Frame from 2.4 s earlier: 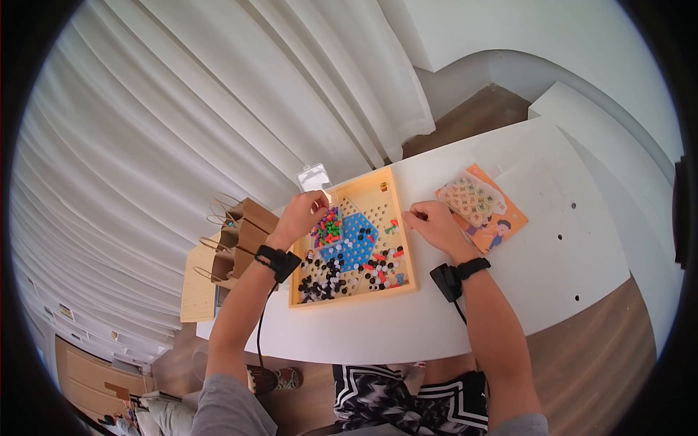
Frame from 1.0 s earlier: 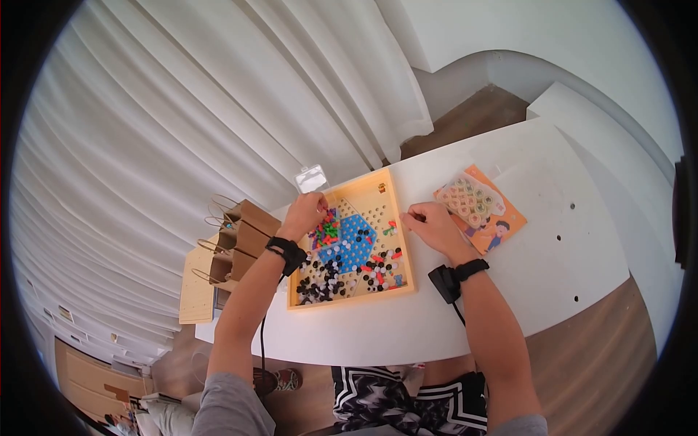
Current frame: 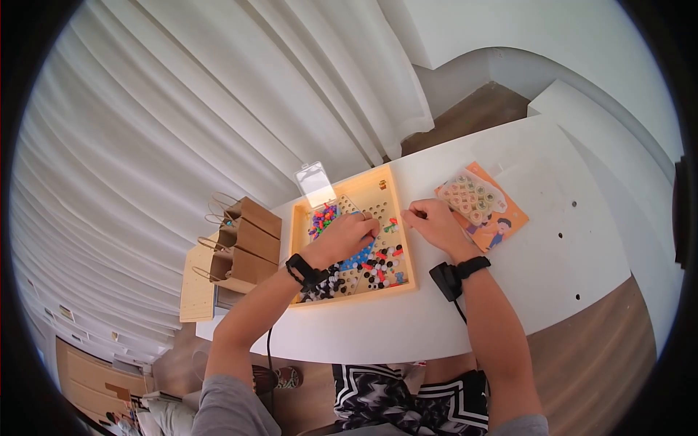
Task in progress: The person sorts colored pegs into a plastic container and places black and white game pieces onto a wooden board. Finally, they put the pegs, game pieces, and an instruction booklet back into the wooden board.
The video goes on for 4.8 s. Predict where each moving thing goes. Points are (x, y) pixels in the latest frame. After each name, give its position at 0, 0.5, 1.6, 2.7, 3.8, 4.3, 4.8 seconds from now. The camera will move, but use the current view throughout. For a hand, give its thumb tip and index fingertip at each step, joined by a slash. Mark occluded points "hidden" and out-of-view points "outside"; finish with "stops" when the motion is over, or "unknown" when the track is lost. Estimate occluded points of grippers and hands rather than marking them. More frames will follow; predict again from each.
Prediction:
left hand: (371, 239)/(372, 232) (366, 268)/(367, 263) (288, 230)/(288, 231) (297, 252)/(293, 248) stops
right hand: (406, 213)/(417, 224) (406, 214)/(419, 222) (405, 214)/(418, 224) (369, 257)/(365, 250) (321, 225)/(324, 220) (365, 223)/(362, 218) (378, 253)/(373, 249)

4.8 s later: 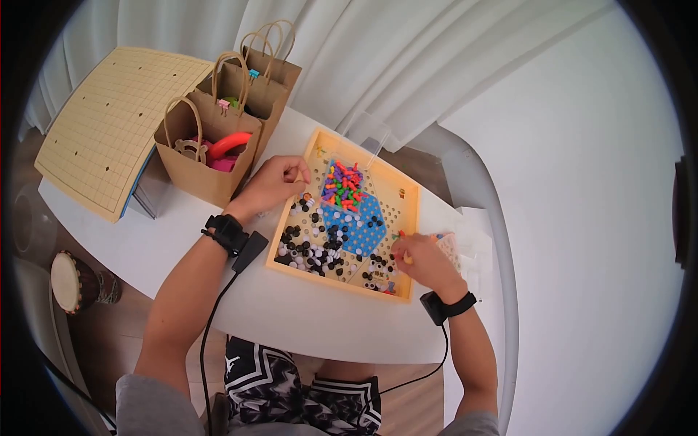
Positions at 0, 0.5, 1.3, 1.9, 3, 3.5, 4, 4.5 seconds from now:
small red peg: (389, 291) (389, 291) (389, 291) (389, 291) (389, 269) (359, 176) hidden hidden
right hand: (399, 260)/(398, 254) (401, 230)/(403, 230) (364, 178)/(363, 172) (359, 193)/(360, 191) (394, 271)/(395, 267) (365, 182)/(366, 177) (394, 138)/(393, 132) (393, 136)/(387, 129)

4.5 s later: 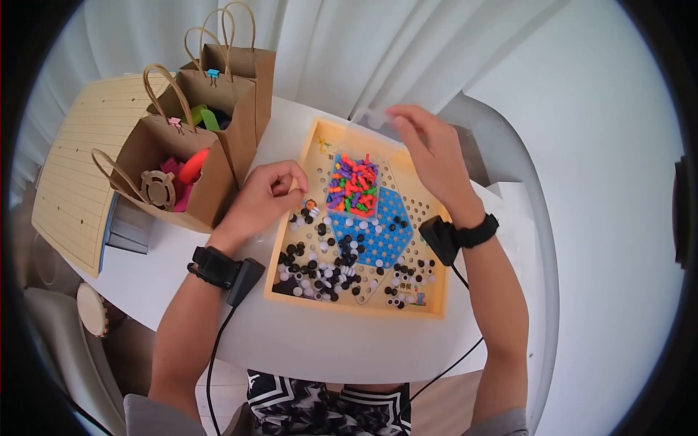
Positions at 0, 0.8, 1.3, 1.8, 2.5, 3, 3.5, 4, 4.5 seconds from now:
clear plastic box of colored pegs: (354, 185) (348, 186) (348, 184) (348, 187) (356, 190) (348, 179) (458, 224) (457, 270) (459, 266)
clear hinged plastic box for white game pieces: hidden hidden hidden hidden hidden hidden hidden (521, 261) (514, 249)
right hand: (404, 119)/(397, 110) (349, 211)/(339, 175) (348, 215)/(341, 176) (348, 215)/(339, 177) (389, 180)/(394, 165) (324, 195)/(364, 176) (456, 256)/(471, 224) (461, 290)/(477, 284) (516, 252)/(517, 247)

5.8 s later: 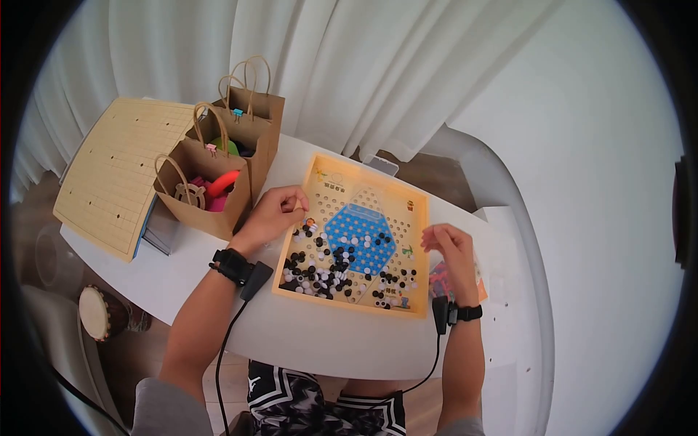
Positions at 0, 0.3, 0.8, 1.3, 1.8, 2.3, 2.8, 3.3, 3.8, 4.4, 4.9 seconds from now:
left hand: (303, 215)/(303, 212) (303, 215)/(304, 212) (304, 212)/(304, 210) (309, 225)/(320, 220) (323, 235)/(327, 231) (374, 201)/(372, 198) (359, 233)/(366, 228) (358, 245)/(362, 243) (363, 239)/(365, 236) (367, 200)/(370, 196) (310, 206)/(314, 199)
right hand: (434, 228)/(423, 235) (448, 244)/(438, 252) (450, 241)/(442, 254) (450, 246)/(441, 258) (450, 246)/(441, 258) (452, 246)/(440, 258) (451, 246)/(440, 259) (448, 247)/(437, 258) (444, 248)/(436, 257) (443, 249)/(433, 256) (438, 249)/(431, 257)

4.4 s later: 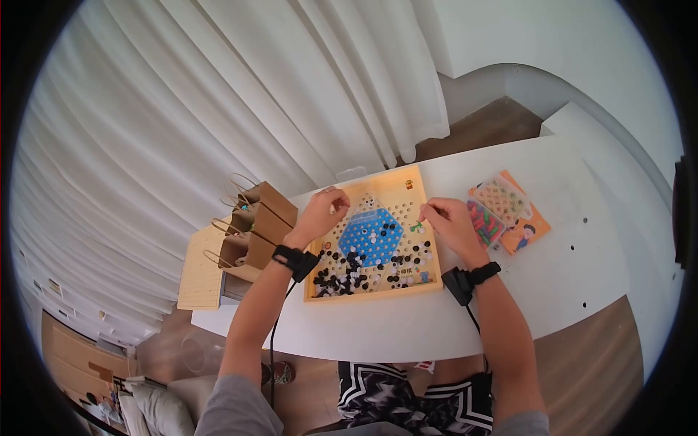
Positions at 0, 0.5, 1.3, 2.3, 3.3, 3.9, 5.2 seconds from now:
left hand: (345, 209)/(346, 203) (316, 235)/(313, 229) (316, 238)/(314, 234) stops
right hand: (423, 209)/(424, 220) (421, 211)/(422, 223) (368, 245)/(368, 238) (356, 238)/(352, 233) (389, 233)/(383, 222) (385, 260)/(385, 252) (417, 227)/(413, 226)

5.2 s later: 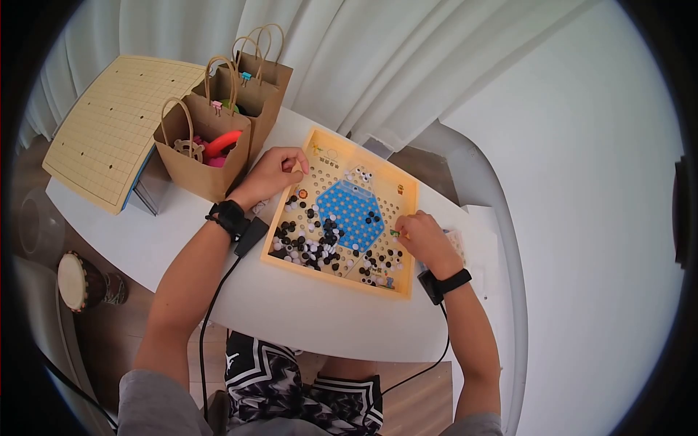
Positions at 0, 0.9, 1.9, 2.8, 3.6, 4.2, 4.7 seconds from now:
left hand: (300, 178)/(302, 176) (300, 178)/(303, 176) (301, 178)/(304, 176) (305, 177)/(307, 175) (302, 207)/(304, 207) (310, 208)/(314, 208) (303, 206)/(304, 203)
right hand: (404, 237)/(401, 233) (398, 250)/(398, 248) (383, 191)/(384, 188) (430, 246)/(426, 245) (439, 245)/(433, 243) stops

